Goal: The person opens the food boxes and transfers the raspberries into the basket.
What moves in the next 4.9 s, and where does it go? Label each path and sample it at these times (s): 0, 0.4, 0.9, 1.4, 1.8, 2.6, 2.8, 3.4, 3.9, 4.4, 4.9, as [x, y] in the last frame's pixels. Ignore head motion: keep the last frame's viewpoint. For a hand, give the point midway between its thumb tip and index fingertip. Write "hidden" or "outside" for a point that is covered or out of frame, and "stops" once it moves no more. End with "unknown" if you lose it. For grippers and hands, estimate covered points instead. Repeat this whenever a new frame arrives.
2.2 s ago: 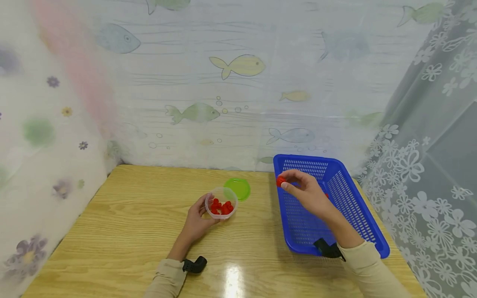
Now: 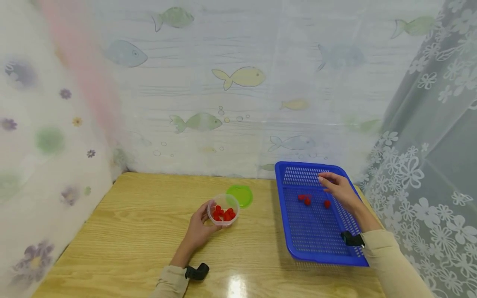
right hand: [316, 176] [302, 176] [276, 190] [239, 206] [227, 210] [221, 211] [221, 213] [222, 216] stops

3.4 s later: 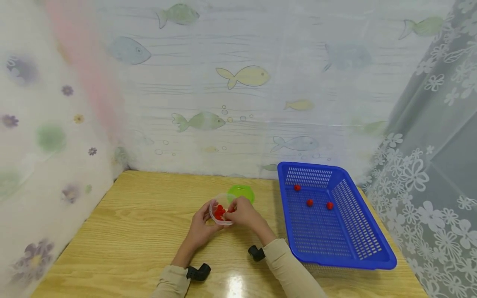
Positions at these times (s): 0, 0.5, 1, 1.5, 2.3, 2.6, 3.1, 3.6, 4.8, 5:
red raspberry: hidden hidden hidden hidden [229, 209] [229, 206] [231, 201] [234, 198] [287, 205] [302, 204]
right hand: [224, 216] [227, 219] [227, 221] [226, 219] [225, 208] [228, 204] [231, 199] [233, 196] [285, 202] [300, 201]

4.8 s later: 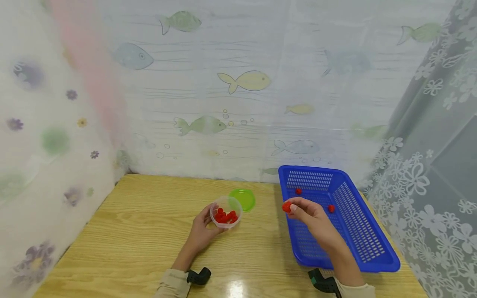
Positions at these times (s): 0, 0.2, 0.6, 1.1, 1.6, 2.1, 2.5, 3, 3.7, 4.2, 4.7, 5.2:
red raspberry: [287, 207] [302, 206] [329, 191] [326, 179] [325, 182] [311, 253] stops
right hand: [285, 205] [300, 204] [327, 191] [325, 180] [324, 182] [324, 181] [318, 177] [264, 202] [225, 210] [223, 218] stops

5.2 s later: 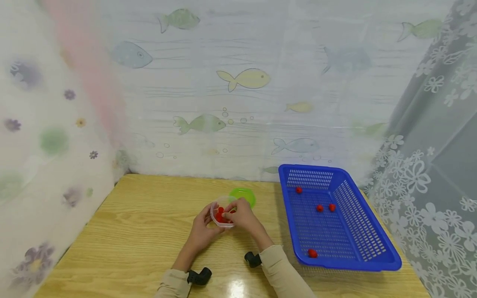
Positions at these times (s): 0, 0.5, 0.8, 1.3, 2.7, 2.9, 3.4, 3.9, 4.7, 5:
red raspberry: hidden [222, 209] [222, 209] [227, 206] [240, 198] [251, 192] [294, 166] [319, 163] [325, 174] [318, 219]
right hand: [221, 215] [220, 211] [221, 209] [227, 207] [240, 202] [250, 197] [290, 176] [317, 174] [322, 179] [324, 177]

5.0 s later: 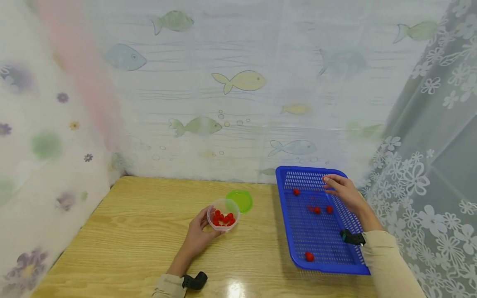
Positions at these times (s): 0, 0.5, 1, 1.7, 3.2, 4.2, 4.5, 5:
right hand: [322, 179] [311, 174] [257, 196] [223, 210] [221, 218] [228, 207] [229, 201] [225, 202]

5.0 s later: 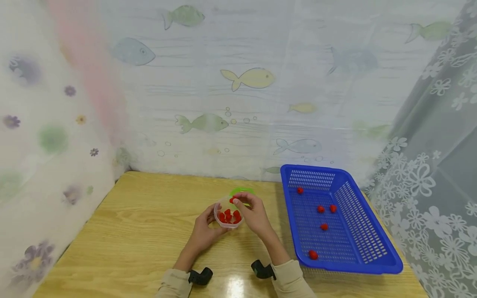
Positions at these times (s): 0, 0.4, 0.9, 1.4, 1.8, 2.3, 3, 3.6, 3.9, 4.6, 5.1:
red raspberry: [233, 200] [231, 201] [246, 201] [288, 199] [336, 193] [355, 187] [353, 183] [325, 230] [325, 230] [325, 230] hidden
right hand: [231, 199] [230, 200] [243, 200] [281, 199] [313, 190] [328, 183] [333, 182] [334, 181] [333, 181] [314, 188] [252, 210]

